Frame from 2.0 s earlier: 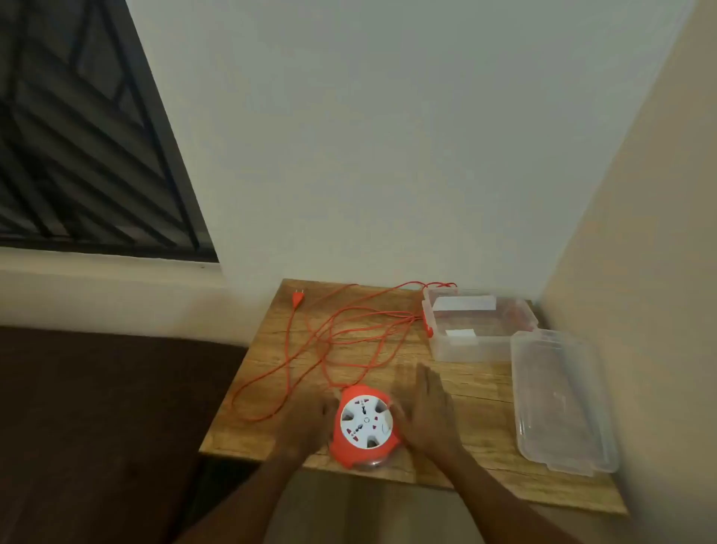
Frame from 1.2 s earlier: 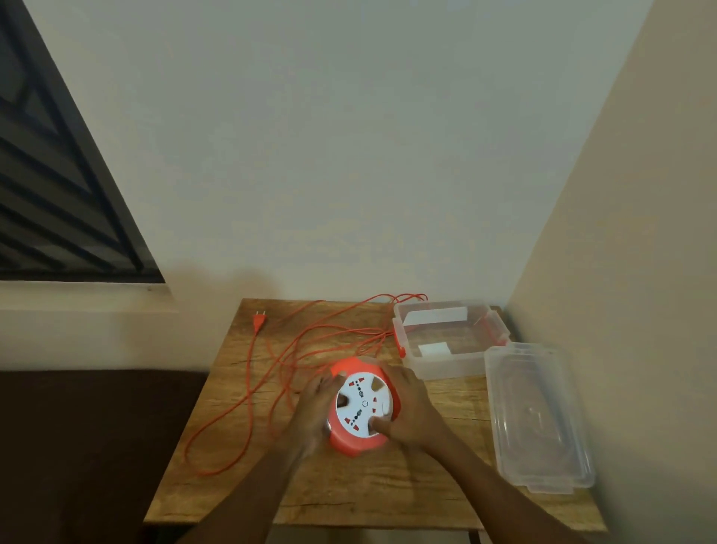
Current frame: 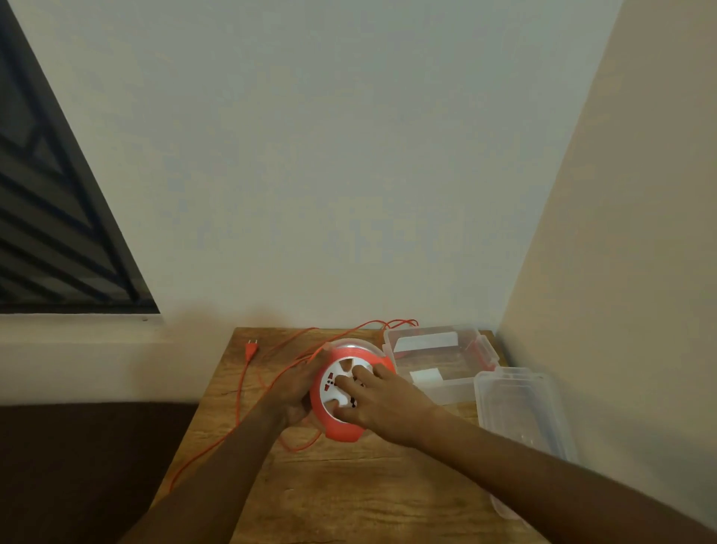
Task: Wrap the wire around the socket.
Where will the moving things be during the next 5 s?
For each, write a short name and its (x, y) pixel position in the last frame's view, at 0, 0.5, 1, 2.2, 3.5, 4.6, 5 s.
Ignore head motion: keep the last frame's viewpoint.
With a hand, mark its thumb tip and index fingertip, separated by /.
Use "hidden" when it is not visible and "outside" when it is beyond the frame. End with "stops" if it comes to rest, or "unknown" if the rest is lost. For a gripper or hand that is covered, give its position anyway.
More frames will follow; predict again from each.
orange and white extension cord reel: (351, 390) (354, 378) (357, 368) (336, 383) (346, 366) (351, 337) (343, 331)
left hand: (331, 350)/(346, 362) (333, 340)/(347, 352) (338, 333)/(352, 345) (320, 338)/(336, 347) (325, 331)/(336, 344) (324, 305)/(336, 312) (319, 290)/(330, 305)
right hand: (378, 426)/(340, 401) (375, 401)/(346, 381) (354, 389)/(338, 345) (379, 393)/(328, 381) (320, 389)/(355, 342) (332, 343)/(347, 304) (311, 357)/(349, 309)

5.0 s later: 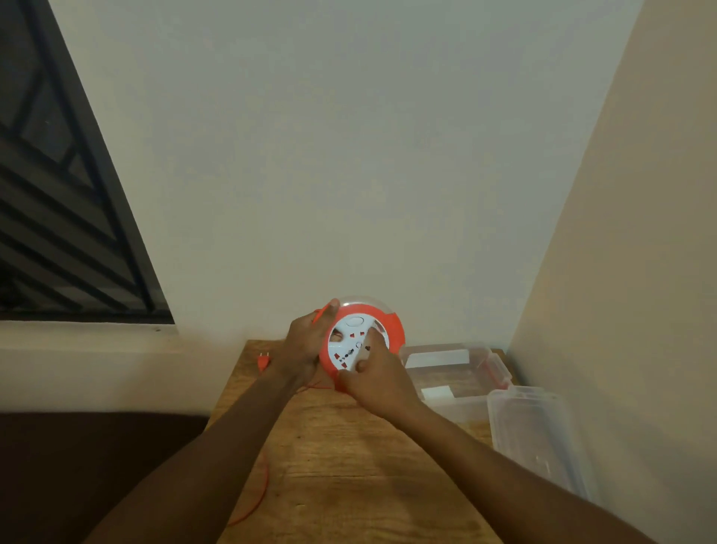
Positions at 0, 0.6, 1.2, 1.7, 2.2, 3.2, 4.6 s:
orange and white extension cord reel: (361, 343) (351, 336) (348, 350) (353, 326) (343, 360) (339, 369) (353, 359)
left hand: (337, 303)/(347, 317) (341, 286)/(346, 303) (342, 296)/(345, 318) (325, 287)/(334, 299) (315, 323)/(327, 335) (329, 321)/(339, 339) (331, 326)/(334, 328)
right hand: (329, 368)/(365, 322) (378, 346)/(339, 351) (381, 362)/(339, 364) (336, 338)/(338, 295) (344, 388)/(324, 357) (372, 374)/(338, 383) (304, 312)/(304, 314)

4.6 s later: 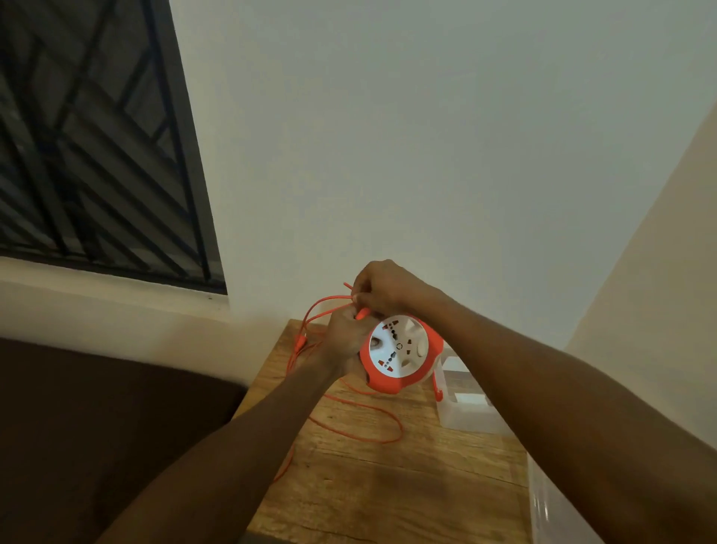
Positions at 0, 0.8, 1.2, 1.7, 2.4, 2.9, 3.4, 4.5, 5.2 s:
orange and white extension cord reel: (399, 350) (398, 380) (399, 374) (407, 395) (405, 396) (392, 365) (378, 341) (386, 318) (384, 332)
left hand: (382, 315)/(383, 318) (389, 332)/(395, 331) (386, 328)/(390, 328) (405, 345)/(410, 340) (400, 346)/(403, 347) (371, 330)/(376, 333) (367, 294)/(374, 308) (363, 277)/(369, 293) (375, 286)/(377, 302)
right hand: (359, 297)/(358, 300) (373, 261)/(374, 247) (369, 310)/(363, 304) (394, 287)/(383, 284) (360, 229)/(347, 225) (384, 351)/(363, 347) (406, 353)/(370, 337) (367, 342)/(363, 308) (396, 339)/(356, 319)

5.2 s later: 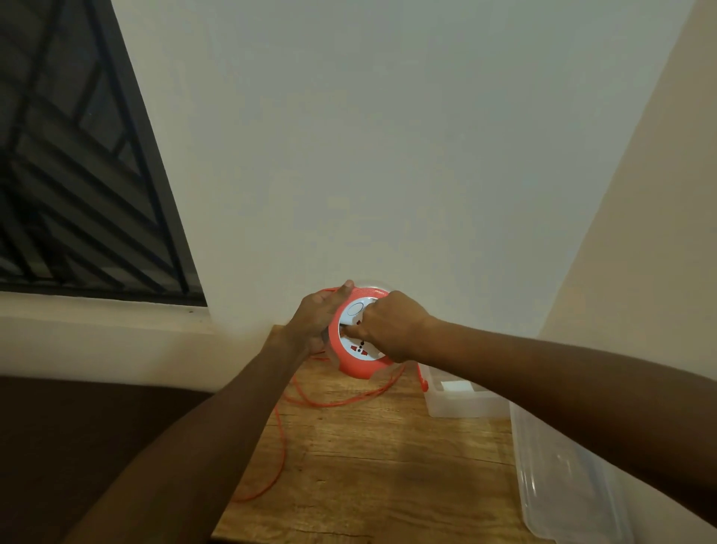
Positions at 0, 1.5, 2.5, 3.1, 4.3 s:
orange and white extension cord reel: (365, 330) (365, 350) (368, 369) (371, 350) (376, 370)
left hand: (352, 285)/(357, 301) (346, 305)/(352, 321) (358, 321)/(362, 337) (353, 309)/(358, 320) (367, 320)/(370, 333)
right hand: (377, 335)/(336, 320) (387, 380)/(368, 357) (382, 386)/(349, 352) (358, 359)/(360, 320) (405, 380)/(353, 374)

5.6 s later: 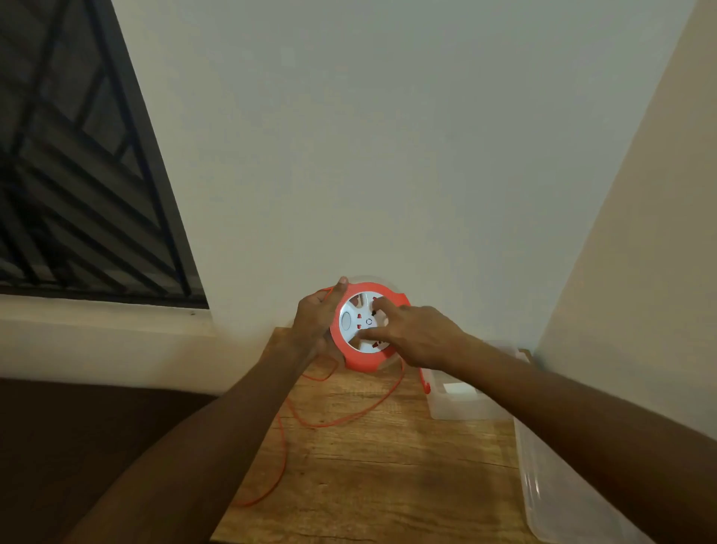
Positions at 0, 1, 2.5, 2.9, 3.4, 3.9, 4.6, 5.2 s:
orange and white extension cord reel: (367, 324) (367, 292) (363, 276) (367, 268) (382, 282) (383, 303) (377, 301) (375, 291)
left hand: (345, 280)/(351, 298) (354, 244)/(357, 254) (351, 226)/(356, 236) (342, 228)/(345, 235) (356, 243)/(361, 251) (369, 259)/(371, 268) (363, 254)/(370, 268) (351, 254)/(351, 256)
right hand: (396, 342)/(361, 333) (368, 313)/(350, 273) (391, 293)/(344, 279) (355, 283)/(350, 244) (364, 306)/(369, 267) (411, 315)/(375, 303) (406, 309)/(370, 305) (374, 278)/(383, 275)

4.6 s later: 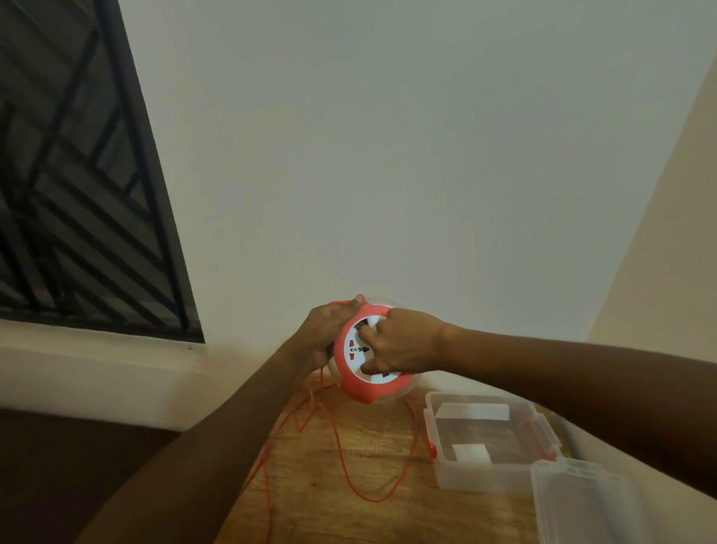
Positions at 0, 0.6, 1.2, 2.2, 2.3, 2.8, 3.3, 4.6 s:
orange and white extension cord reel: (373, 351) (372, 339) (371, 352) (377, 338) (374, 337) (363, 368) (347, 347) (351, 349)
left hand: (359, 299)/(367, 313) (347, 297)/(347, 300) (362, 301)/(365, 312) (354, 298)/(357, 306) (351, 295)/(355, 306) (356, 312)/(357, 325) (327, 297)/(333, 308) (342, 298)/(347, 309)
right hand: (405, 363)/(365, 356) (371, 325)/(382, 321) (410, 374)/(378, 366) (351, 358)/(390, 322) (351, 365)/(376, 323) (387, 382)/(345, 376) (351, 369)/(322, 332) (389, 377)/(345, 358)

